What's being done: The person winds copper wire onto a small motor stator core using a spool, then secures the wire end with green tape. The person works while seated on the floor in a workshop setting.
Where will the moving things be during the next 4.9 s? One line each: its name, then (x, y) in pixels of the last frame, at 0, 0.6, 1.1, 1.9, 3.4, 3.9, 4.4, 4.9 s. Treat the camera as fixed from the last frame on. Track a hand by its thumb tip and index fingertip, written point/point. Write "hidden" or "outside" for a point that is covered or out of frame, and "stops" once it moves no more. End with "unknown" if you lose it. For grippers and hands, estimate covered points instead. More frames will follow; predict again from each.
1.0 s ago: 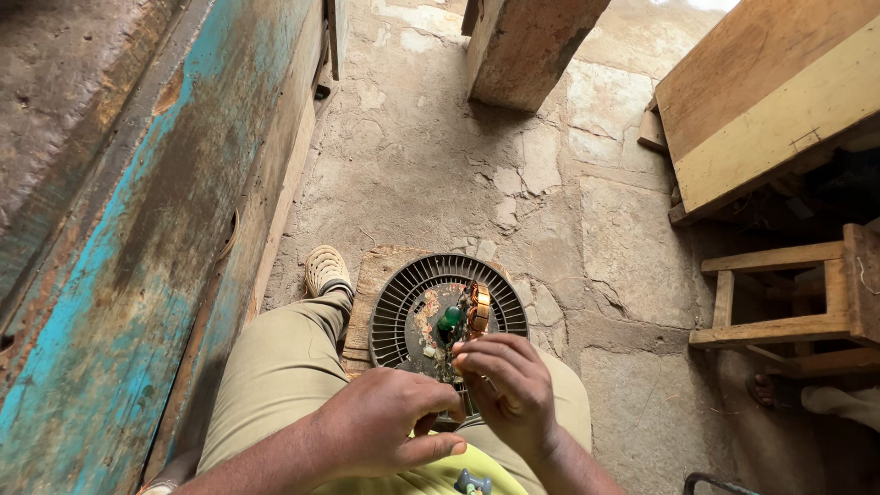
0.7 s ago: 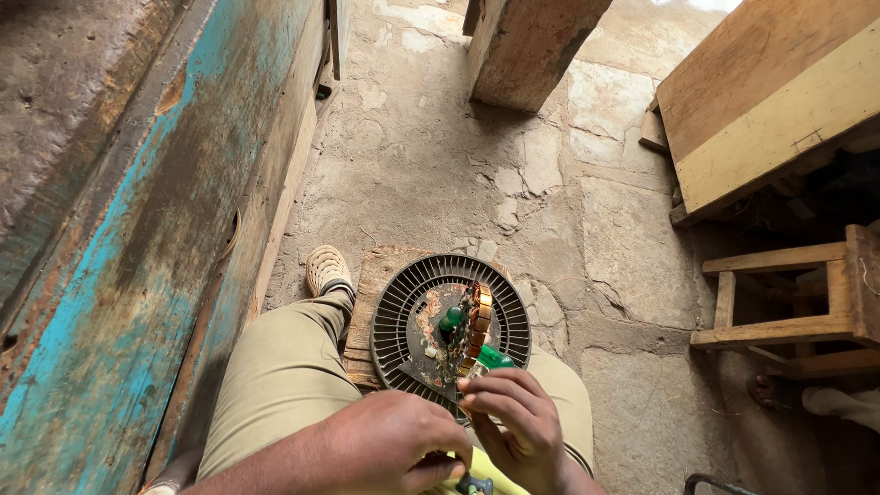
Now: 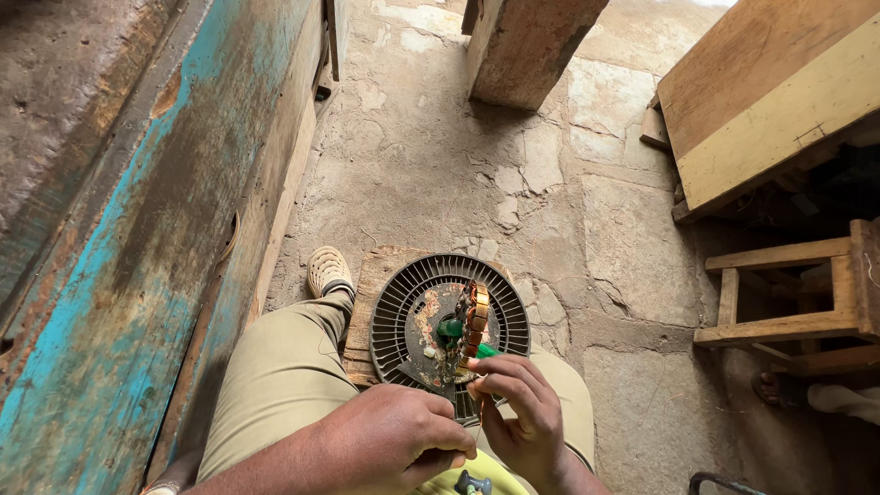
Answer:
thin copper wire: (477, 410) (483, 402) (493, 401) (496, 373) (444, 345) (439, 378) (447, 369) (435, 357)
left hand: (452, 470)/(465, 459) (454, 456)/(459, 447) (466, 464)/(443, 441) (467, 459)/(449, 447) (414, 371)/(409, 364) (410, 390)/(405, 385) (418, 398)/(413, 392) (404, 386)/(400, 381)
right hand: (476, 391)/(481, 378) (477, 384)/(490, 378) (486, 382)/(498, 376) (493, 341)/(501, 333) (457, 338)/(465, 321) (455, 377)/(459, 361) (472, 369)/(475, 357) (503, 338)/(503, 334)

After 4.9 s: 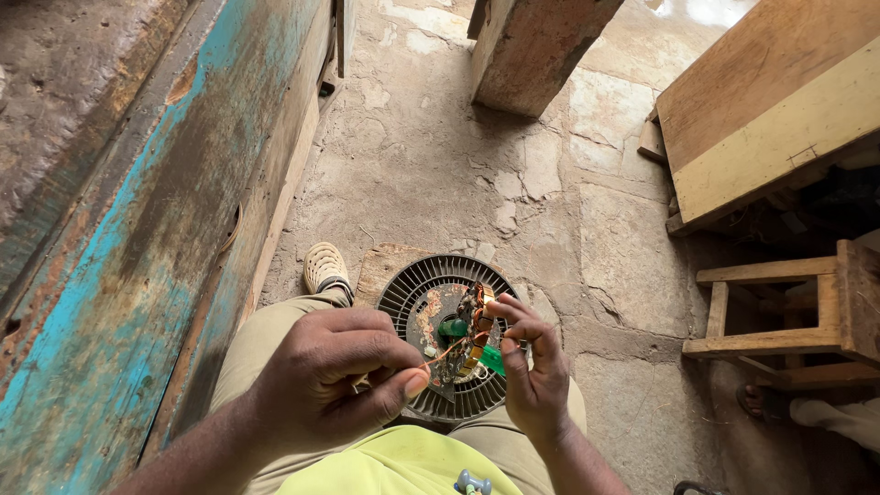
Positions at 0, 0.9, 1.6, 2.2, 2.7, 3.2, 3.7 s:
thin copper wire: (447, 352) hidden (450, 408) (465, 393) (489, 398) (416, 317) (403, 230)
left hand: (416, 379)/(412, 374) (507, 468)/(515, 379) (424, 461)/(401, 450) (447, 460)/(429, 444) (448, 461)/(433, 446) (355, 327)/(359, 308) (292, 167)/(278, 143)
right hand: (507, 340)/(508, 336) (442, 334)/(442, 310) (452, 407)/(455, 394) (470, 382)/(481, 368) (499, 359)/(508, 351) (503, 340)/(508, 331) (484, 289)/(487, 281)

